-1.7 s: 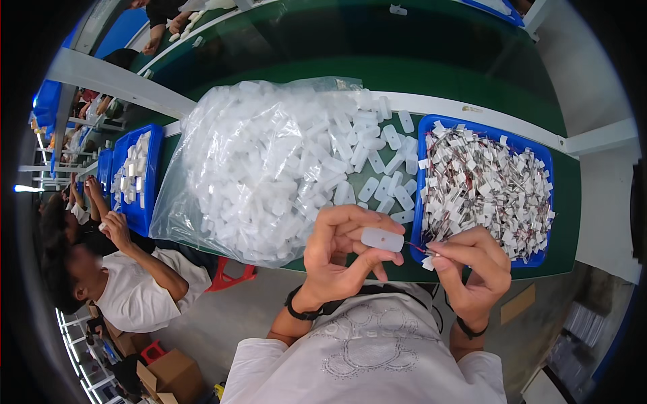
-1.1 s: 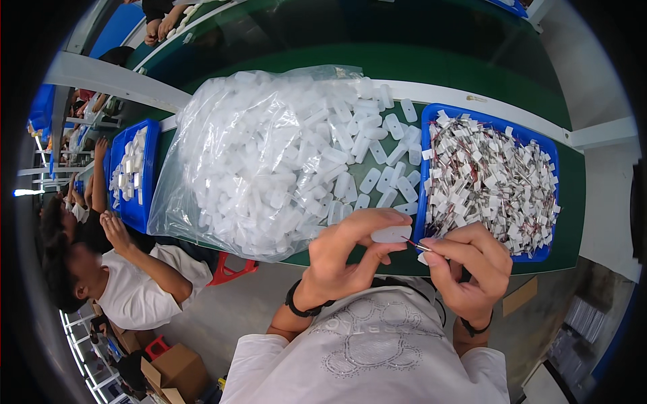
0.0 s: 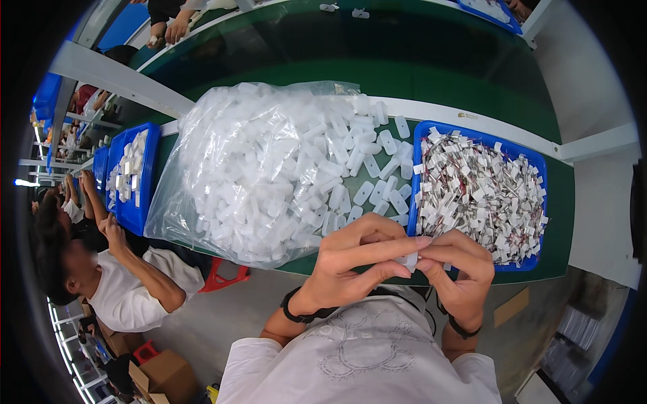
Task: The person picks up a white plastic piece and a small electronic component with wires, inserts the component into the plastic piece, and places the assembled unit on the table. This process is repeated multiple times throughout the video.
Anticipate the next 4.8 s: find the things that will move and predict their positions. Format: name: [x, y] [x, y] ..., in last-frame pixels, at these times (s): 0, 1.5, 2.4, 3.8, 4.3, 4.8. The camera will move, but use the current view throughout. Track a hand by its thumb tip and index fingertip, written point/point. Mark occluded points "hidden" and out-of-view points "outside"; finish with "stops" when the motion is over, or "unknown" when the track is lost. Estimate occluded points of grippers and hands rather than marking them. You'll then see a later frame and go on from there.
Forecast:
white plastic piece: [406, 260] [403, 265] [360, 71] [288, 54] stops
small wired component: [418, 260] [411, 266] [374, 68] [292, 50] stops
small wired component: hidden hidden hidden [484, 192] [431, 258] [415, 263]
left hand: [410, 280]/[417, 241] [400, 274]/[395, 251] [351, 102]/[325, 79] [379, 232]/[375, 228] [419, 259]/[431, 236] [411, 245]/[417, 236]
right hand: [416, 261]/[417, 249] [421, 268]/[416, 262] [472, 251]/[478, 231] [484, 193]/[493, 191] [436, 259]/[446, 249] [424, 262]/[427, 252]

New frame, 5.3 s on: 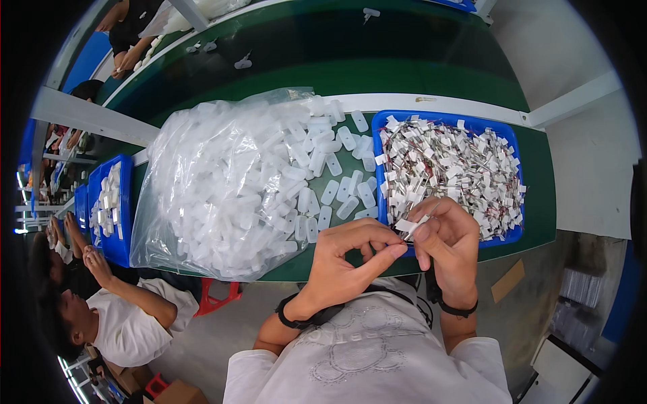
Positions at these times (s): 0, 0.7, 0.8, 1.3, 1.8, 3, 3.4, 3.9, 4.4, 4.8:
white plastic piece: hidden hidden hidden hidden [342, 233] [363, 235] [369, 228] [351, 227] [358, 227] [370, 238]
small wired component: [407, 227] [410, 252] [414, 248] [437, 238] [410, 249] [406, 236] [405, 235] [395, 237] [390, 237] [397, 244]
left hand: [396, 251]/[397, 244] [375, 259]/[389, 244] [365, 251]/[378, 239] [360, 236]/[350, 222] [357, 247]/[352, 226] [375, 260]/[370, 206] [375, 256]/[374, 205] [348, 234]/[359, 204] [357, 239]/[366, 207] [378, 252]/[379, 217]
right hand: [417, 229]/[419, 218] [412, 262]/[407, 248] [418, 255]/[413, 245] [435, 244]/[433, 230] [403, 254]/[407, 243] [401, 243]/[398, 233] [396, 240]/[395, 232] [397, 239]/[400, 230] [393, 241]/[393, 231] [394, 246]/[397, 232]

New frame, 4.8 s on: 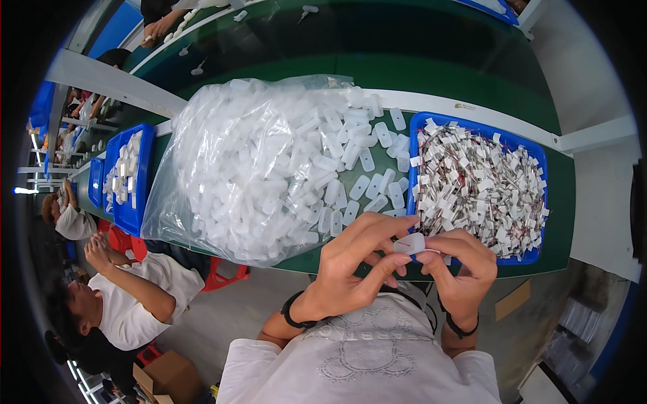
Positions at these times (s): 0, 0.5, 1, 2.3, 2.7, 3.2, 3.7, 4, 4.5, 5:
white plastic piece: [409, 243] [405, 234] [411, 243] [425, 204] [384, 52] stops
small wired component: [429, 251] [421, 249] [425, 253] [435, 206] [372, 45] stops
white plastic piece: hidden hidden hidden hidden hidden [383, 193] [382, 216] [381, 219] [391, 243] [389, 242]
small wired component: hidden hidden hidden hidden hidden hidden hidden [449, 234] [439, 264] [427, 260]
left hand: [404, 255]/[411, 220] [393, 245]/[398, 221] [395, 253]/[396, 237] [392, 210]/[388, 191] [386, 204]/[404, 185] [371, 202]/[382, 188] [377, 227]/[376, 208] [381, 229]/[379, 205] [386, 254]/[398, 220] [383, 251]/[399, 214]
right hand: [419, 251]/[425, 238] [410, 256]/[414, 240] [425, 252]/[422, 246] [441, 253]/[451, 217] [479, 235]/[487, 217] [473, 211]/[477, 209] [453, 237]/[458, 232] [454, 236]/[463, 232] [441, 262]/[451, 252] [431, 261]/[438, 251]

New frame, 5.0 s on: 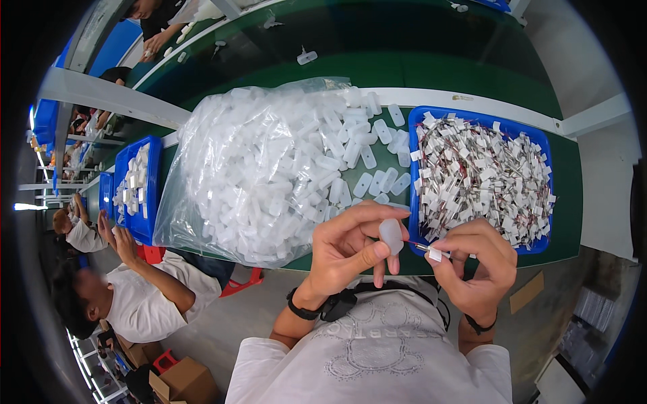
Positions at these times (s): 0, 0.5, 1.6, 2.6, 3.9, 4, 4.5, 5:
white plastic piece: [391, 235] [410, 236] [411, 251] [410, 250] [368, 19] stops
small wired component: [434, 254] [429, 247] [428, 251] [414, 253] [359, 21] stops
left hand: [386, 245]/[400, 208] [407, 253]/[413, 214] [410, 268]/[415, 231] [401, 257]/[399, 239] [388, 182]/[385, 170] [383, 182]/[382, 171] [385, 211]/[393, 183] [383, 223]/[390, 189]
right hand: [435, 253]/[441, 243] [431, 248]/[435, 237] [430, 248]/[434, 237] [419, 256]/[426, 254] [496, 225]/[498, 213] [499, 217]/[502, 207] [486, 208]/[490, 205] [475, 204]/[481, 204]

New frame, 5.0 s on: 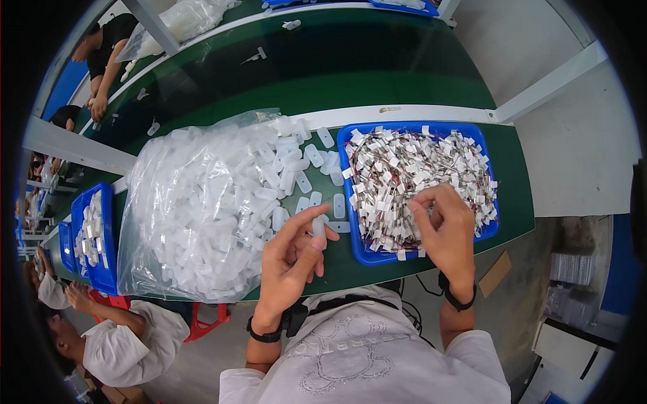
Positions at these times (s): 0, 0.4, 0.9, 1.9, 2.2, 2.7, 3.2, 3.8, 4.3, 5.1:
white plastic piece: [318, 228] [325, 251] [319, 247] [306, 238] [323, 231] [329, 241] [345, 248] [369, 265] [350, 252] [343, 251]
small wired component: [412, 202] [424, 229] [387, 247] [415, 237] [401, 236] [366, 254] [362, 256] [390, 260] [361, 259] [352, 252]
left hand: [325, 242]/[327, 209] [350, 250]/[347, 245] [366, 260]/[365, 250] [300, 229]/[334, 227] [323, 234]/[331, 205] [329, 250]/[330, 219] [349, 260]/[345, 223] [373, 277]/[370, 245] [348, 261]/[351, 236] [345, 253]/[342, 237]
right hand: [414, 207]/[420, 205] [434, 212]/[436, 209] [403, 238]/[409, 206] [413, 235]/[417, 223] [399, 240]/[402, 223] [371, 256]/[373, 243] [368, 257]/[371, 247] [374, 264]/[379, 251] [375, 259]/[369, 253] [375, 259]/[371, 244]

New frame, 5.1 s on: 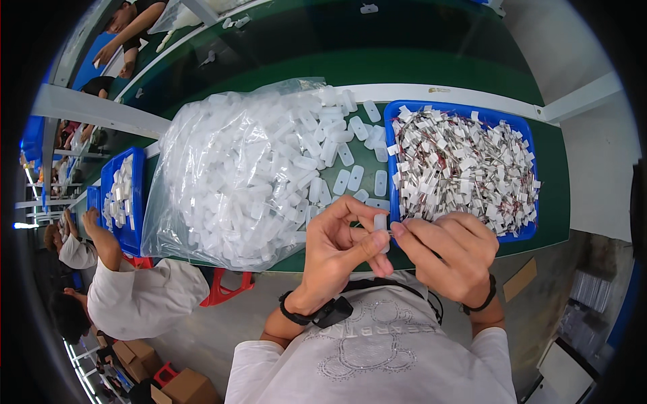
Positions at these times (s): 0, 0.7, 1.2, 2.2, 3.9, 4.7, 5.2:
white plastic piece: [380, 230] [336, 94] [324, 71] hidden hidden hidden hidden
small wired component: [390, 232] [351, 77] [326, 62] hidden hidden hidden hidden
white plastic piece: hidden hidden hidden [390, 190] hidden [384, 188] [369, 205]
left hand: [382, 232]/[381, 216] [344, 118]/[330, 100] [372, 181]/[371, 167] [397, 203]/[394, 176] [410, 230]/[400, 227] [388, 198]/[382, 181] [367, 221]/[375, 191]
right hand: [413, 243]/[411, 227] [458, 214]/[476, 182] [482, 206]/[487, 194] [475, 203]/[479, 198] [423, 198]/[427, 191] [448, 187]/[453, 181] [455, 222]/[454, 212]

